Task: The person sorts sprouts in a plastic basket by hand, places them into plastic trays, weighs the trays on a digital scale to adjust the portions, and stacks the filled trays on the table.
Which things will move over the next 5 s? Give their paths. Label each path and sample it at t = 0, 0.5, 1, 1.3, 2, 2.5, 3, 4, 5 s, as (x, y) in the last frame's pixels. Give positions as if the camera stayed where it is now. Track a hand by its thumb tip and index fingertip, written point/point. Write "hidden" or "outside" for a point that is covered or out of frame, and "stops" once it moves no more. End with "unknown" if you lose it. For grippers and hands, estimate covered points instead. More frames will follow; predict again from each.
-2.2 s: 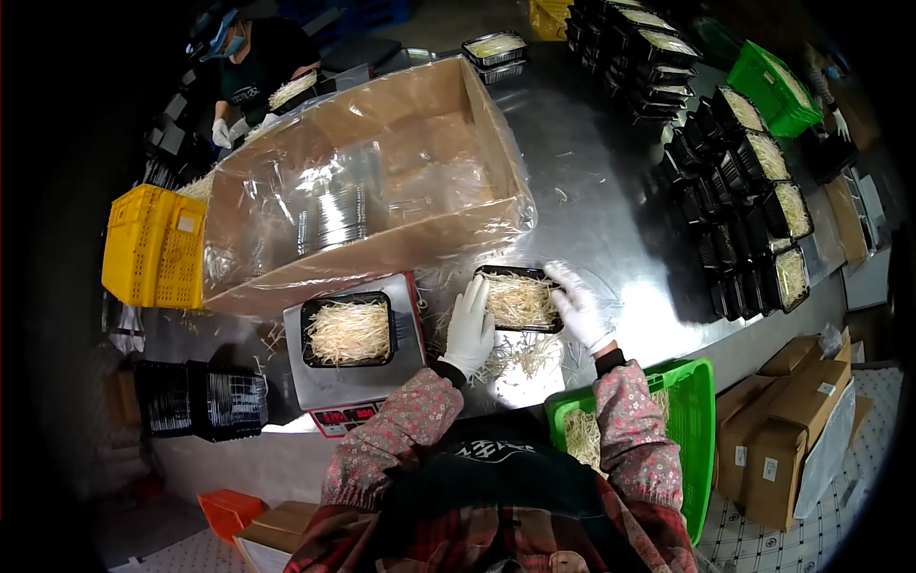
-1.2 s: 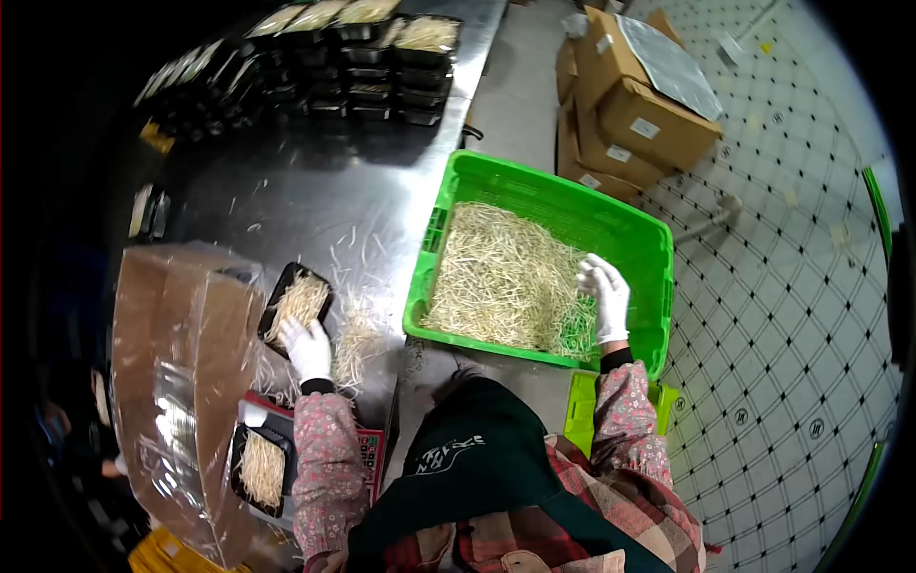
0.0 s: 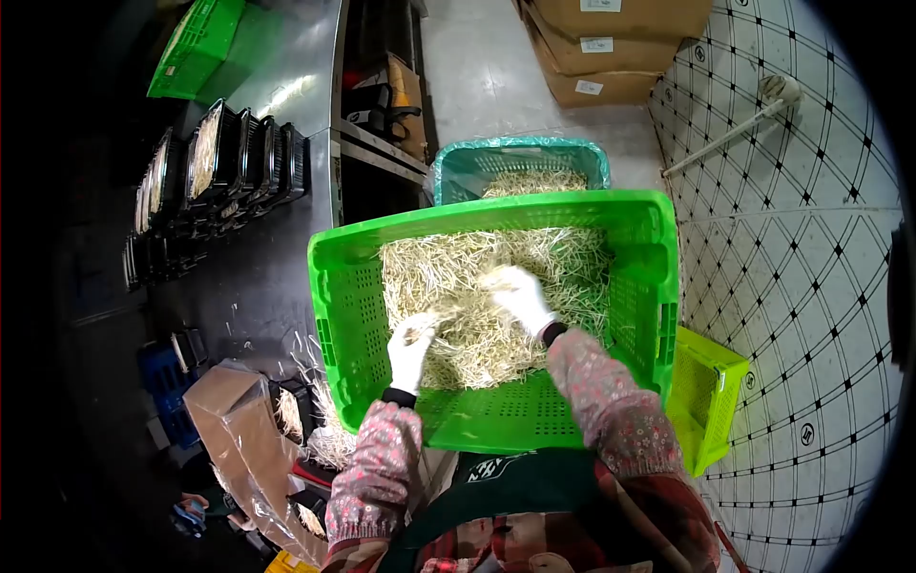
bunch of pale bean sprouts: hidden hidden hidden hidden (464, 321) (447, 338) (474, 314) (383, 324) (307, 373)
left hand: (433, 333)/(425, 316) (423, 334)/(395, 319) (402, 337)/(395, 316) (398, 338)/(390, 326) (426, 328)/(415, 314) (393, 360)/(394, 336) (412, 323)/(410, 314) (305, 426)/(294, 426) (422, 343)/(397, 322)
right hand: (490, 296)/(488, 281) (514, 277)/(524, 241) (472, 322)/(480, 300) (523, 323)/(560, 329) (461, 336)/(481, 323) (414, 362)/(432, 324) (471, 312)/(489, 284) (321, 386)/(316, 347) (549, 313)/(588, 317)

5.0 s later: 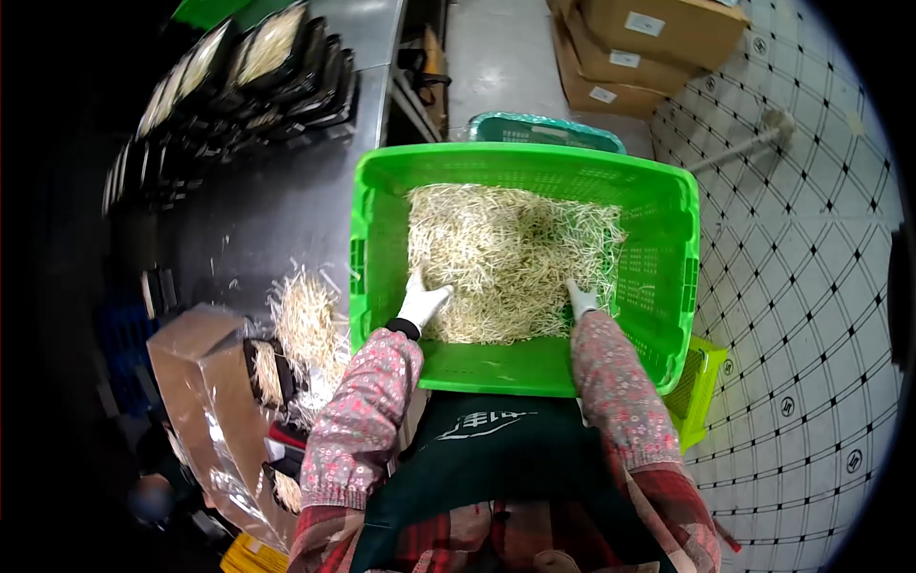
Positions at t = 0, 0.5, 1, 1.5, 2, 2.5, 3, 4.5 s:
left hand: (448, 287)/(419, 267) (466, 323)/(452, 315) (472, 328)/(445, 306) (495, 318)/(480, 316) (435, 205)/(417, 188) (449, 273)/(445, 251) (463, 334)/(467, 315) (404, 312)/(398, 293)
right hand: (562, 278)/(592, 289) (512, 296)/(509, 302) (535, 293)/(545, 274) (494, 324)/(504, 308) (484, 202)/(488, 186) (492, 278)/(490, 253) (497, 328)/(493, 304) (550, 281)/(565, 243)

